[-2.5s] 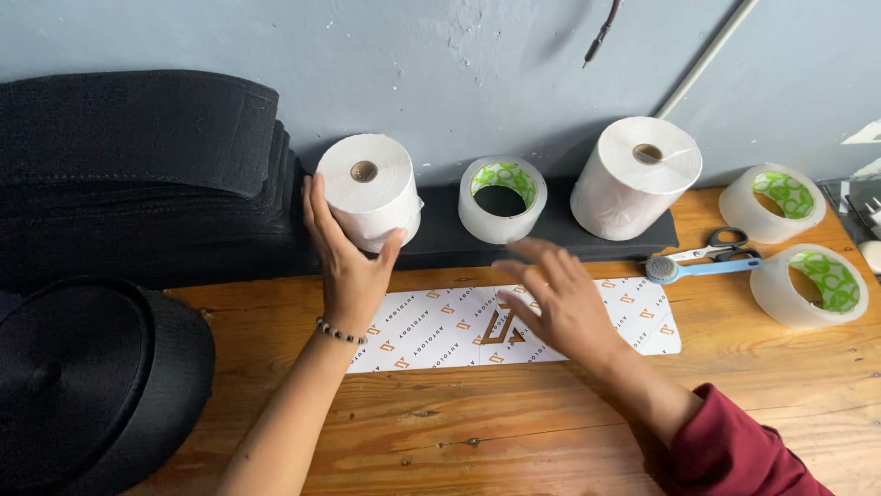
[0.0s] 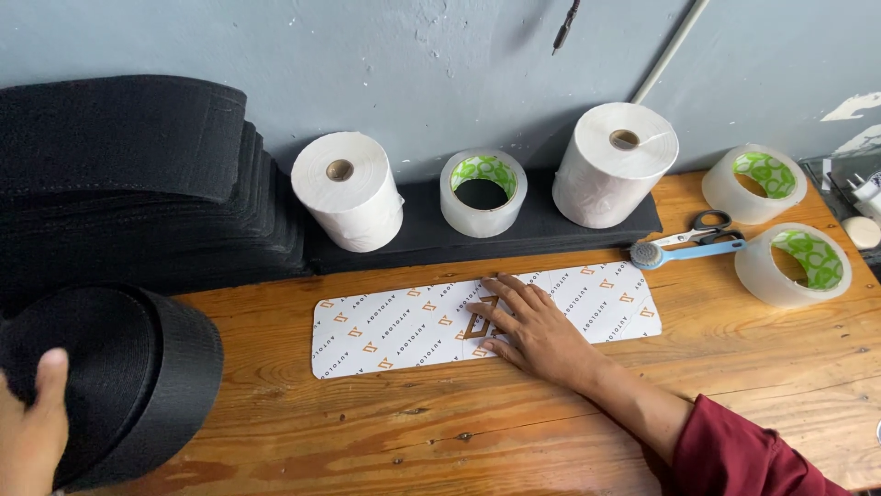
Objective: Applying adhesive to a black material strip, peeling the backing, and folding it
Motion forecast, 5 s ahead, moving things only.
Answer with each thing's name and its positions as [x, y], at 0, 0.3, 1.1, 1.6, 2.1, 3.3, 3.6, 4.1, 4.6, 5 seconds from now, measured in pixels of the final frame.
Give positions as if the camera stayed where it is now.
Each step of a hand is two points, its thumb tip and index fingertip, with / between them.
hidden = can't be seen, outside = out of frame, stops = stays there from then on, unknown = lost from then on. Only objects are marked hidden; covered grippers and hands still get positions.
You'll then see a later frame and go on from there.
large roll of black fabric strap: [103, 383] [113, 377] [112, 391] [117, 382] [129, 367] [138, 363] [146, 360] [150, 361] [150, 359] [166, 353]
left hand: [65, 340]/[2, 324] [175, 286]/[112, 281] [191, 384]/[161, 317] [209, 384]/[183, 323] [196, 403]/[138, 362] [278, 393]/[323, 343] [308, 394]/[340, 341] [411, 323]/[385, 317] [449, 297]/[423, 298] [478, 321]/[478, 272]
right hand: [482, 343]/[471, 307] [483, 344]/[471, 306] [482, 344]/[470, 307] [482, 343]/[470, 306] [482, 343]/[470, 307] [479, 344]/[468, 306] [480, 345]/[469, 306] [479, 339]/[472, 305] [540, 300]/[505, 273] [539, 335]/[524, 288]

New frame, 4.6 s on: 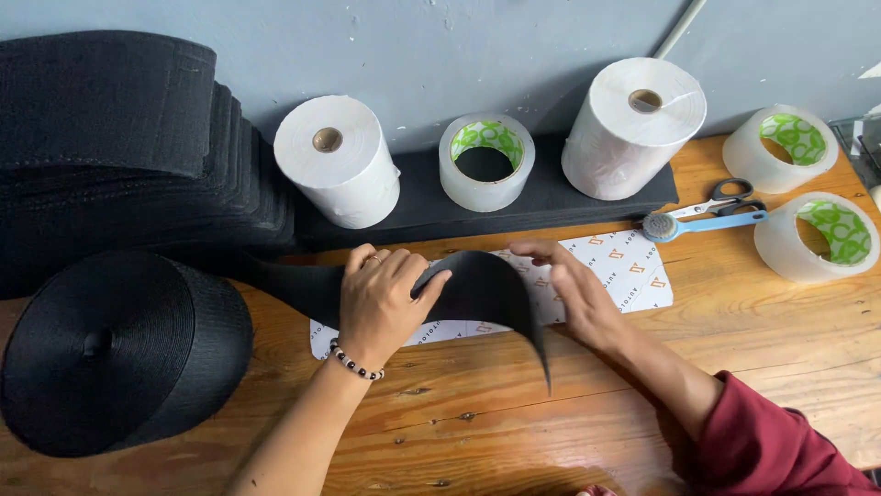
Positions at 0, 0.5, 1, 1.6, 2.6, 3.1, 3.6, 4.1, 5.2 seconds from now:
large roll of black fabric strap: [121, 351] [130, 349] [122, 352] [99, 364] [86, 382] [98, 368] [105, 370] [54, 371] [63, 365]
black strip with logo cutout and white printed backing: [502, 276] [502, 276] [483, 291] [450, 314] [450, 369] [425, 340] [445, 317] [430, 279] [407, 292]
left hand: [450, 274]/[423, 275] [482, 299]/[482, 248] [486, 335]/[469, 324] [489, 349]/[461, 340] [474, 332]/[460, 325] [438, 311]/[461, 304] [436, 301]/[441, 295] [199, 311]/[221, 285] [341, 283]/[336, 278]
right hand: [547, 275]/[510, 247] [546, 312]/[531, 263] [529, 295]/[529, 251] [556, 293]/[542, 286] [519, 330]/[541, 317] [538, 304]/[556, 293] [572, 272]/[595, 271] [576, 272]/[588, 275] [608, 253]/[620, 248]

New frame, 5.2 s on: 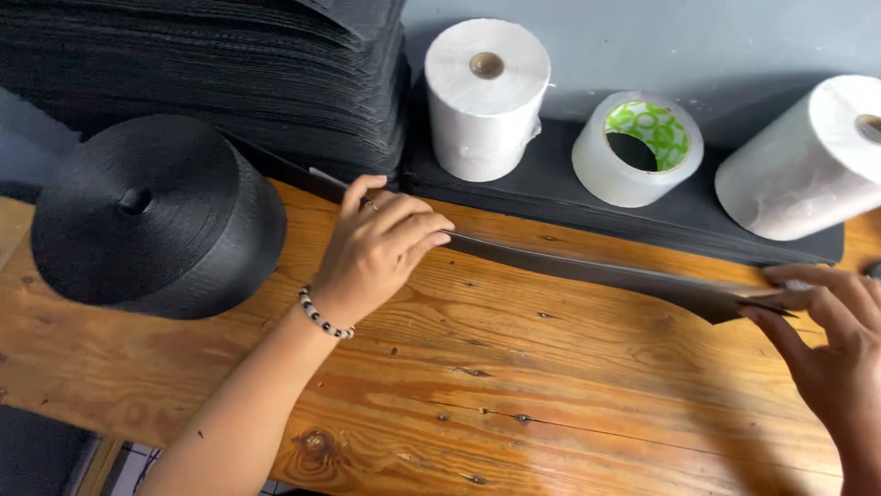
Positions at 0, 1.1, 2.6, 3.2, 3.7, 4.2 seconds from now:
large roll of black fabric strap: [154, 216] [186, 213] [225, 209] [205, 213] [188, 217] [184, 214]
black strip with logo cutout and white printed backing: [564, 259] [544, 221] [566, 224] [589, 224] stops
left hand: [446, 233]/[446, 226] [503, 263]/[510, 187] [363, 178]/[367, 174] [369, 192]/[367, 189] [368, 189]/[368, 187] [363, 182]/[371, 181]
right hand: [746, 304]/[766, 303] [765, 350]/[779, 336] [777, 307]/[766, 301] [797, 303]/[788, 295] [808, 299]/[796, 286] [804, 299]/[795, 295]

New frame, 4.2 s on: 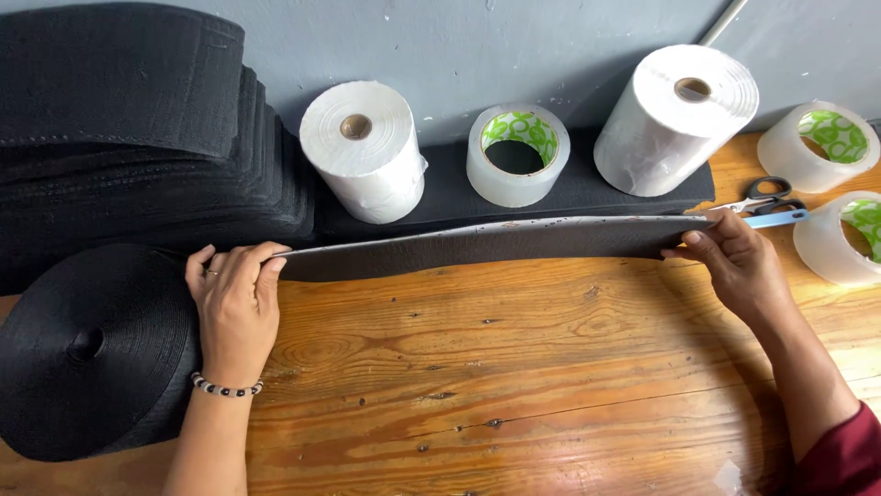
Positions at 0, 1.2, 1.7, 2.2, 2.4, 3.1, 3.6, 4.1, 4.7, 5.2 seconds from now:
large roll of black fabric strap: [101, 351] [88, 339] [95, 344] [93, 347] [83, 352] [113, 353] [116, 351] [119, 349] [110, 352] [124, 353]
black strip with logo cutout and white printed backing: [498, 227] [502, 226] [490, 226] [490, 232] [506, 231] [564, 242] [551, 242] [552, 238] [554, 238] [554, 289]
left hand: [275, 257]/[283, 252] [278, 255]/[284, 252] [271, 255]/[277, 251] [275, 259]/[281, 260] [286, 265]/[293, 264] [330, 283]/[333, 277] [335, 281]/[339, 272] [333, 278]/[334, 272] [326, 278]/[326, 274] [346, 331]/[346, 319]
right hand: [690, 231]/[684, 229] [702, 230]/[695, 231] [693, 235]/[686, 236] [694, 234]/[690, 236] [705, 232]/[703, 232] [774, 223]/[767, 208] [762, 224]/[762, 221] [755, 224]/[752, 227] [764, 218]/[758, 218] [784, 247]/[764, 264]

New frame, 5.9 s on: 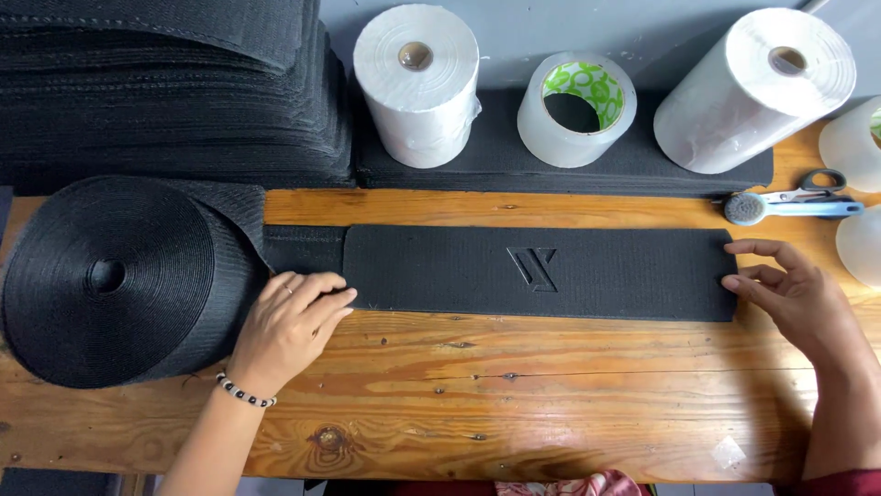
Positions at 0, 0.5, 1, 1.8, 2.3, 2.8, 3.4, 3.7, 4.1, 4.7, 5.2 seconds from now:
large roll of black fabric strap: [127, 281] [133, 285] [111, 290] [117, 282] stops
black strip with logo cutout and white printed backing: [537, 271] [533, 271] [531, 268] [553, 262] [558, 266] [552, 276] [544, 274] [536, 271] stops
left hand: [351, 310]/[352, 296] [364, 290]/[366, 257] [296, 266]/[281, 249] [330, 280]/[324, 225] [385, 252]/[372, 207] [381, 282]/[366, 231] [367, 259]/[343, 247] [359, 260]/[352, 226] [355, 251]/[352, 228] [352, 250]/[348, 234] [358, 251]/[348, 237]
right hand: [729, 281]/[731, 251] [733, 281]/[743, 248] [732, 277]/[740, 254] [752, 276]/[775, 246] [758, 275]/[779, 245] [750, 275]/[769, 242] [744, 267]/[768, 239] [733, 270]/[748, 254] [735, 266]/[760, 241] [735, 263]/[735, 250] [740, 259]/[735, 252]

